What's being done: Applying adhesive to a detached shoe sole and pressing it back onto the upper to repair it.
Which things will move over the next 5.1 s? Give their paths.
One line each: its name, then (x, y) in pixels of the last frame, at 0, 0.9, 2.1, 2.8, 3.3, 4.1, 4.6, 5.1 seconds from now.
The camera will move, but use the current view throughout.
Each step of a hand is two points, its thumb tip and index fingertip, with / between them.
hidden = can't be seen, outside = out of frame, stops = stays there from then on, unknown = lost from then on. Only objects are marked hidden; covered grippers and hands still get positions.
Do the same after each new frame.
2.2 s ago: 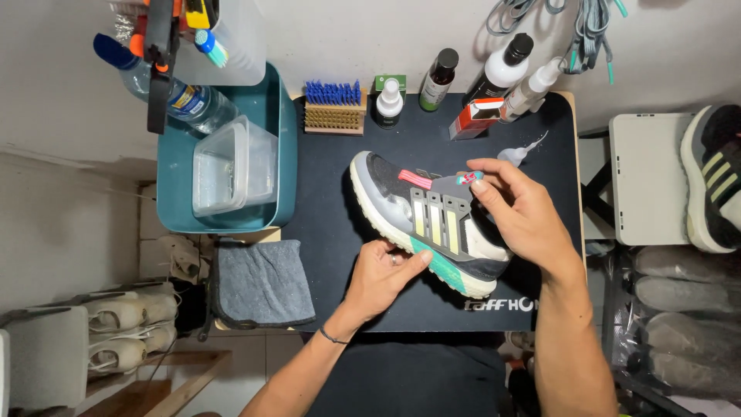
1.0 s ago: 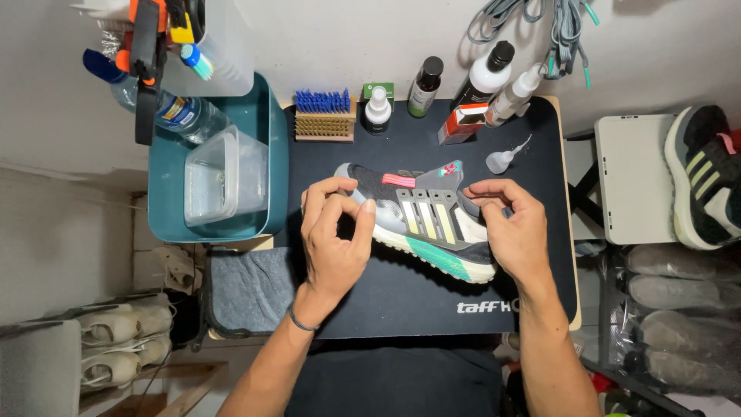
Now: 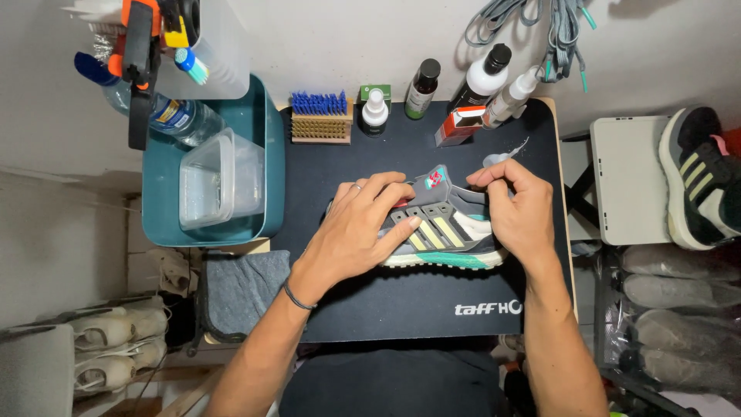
left hand: (415, 222)/(412, 199) (412, 205)/(406, 209) (421, 201)/(414, 213) (422, 201)/(415, 213) (420, 201)/(418, 211) (421, 213)/(419, 213) stops
right hand: (499, 183)/(479, 187) (493, 183)/(474, 187) (448, 200)/(454, 210) stops

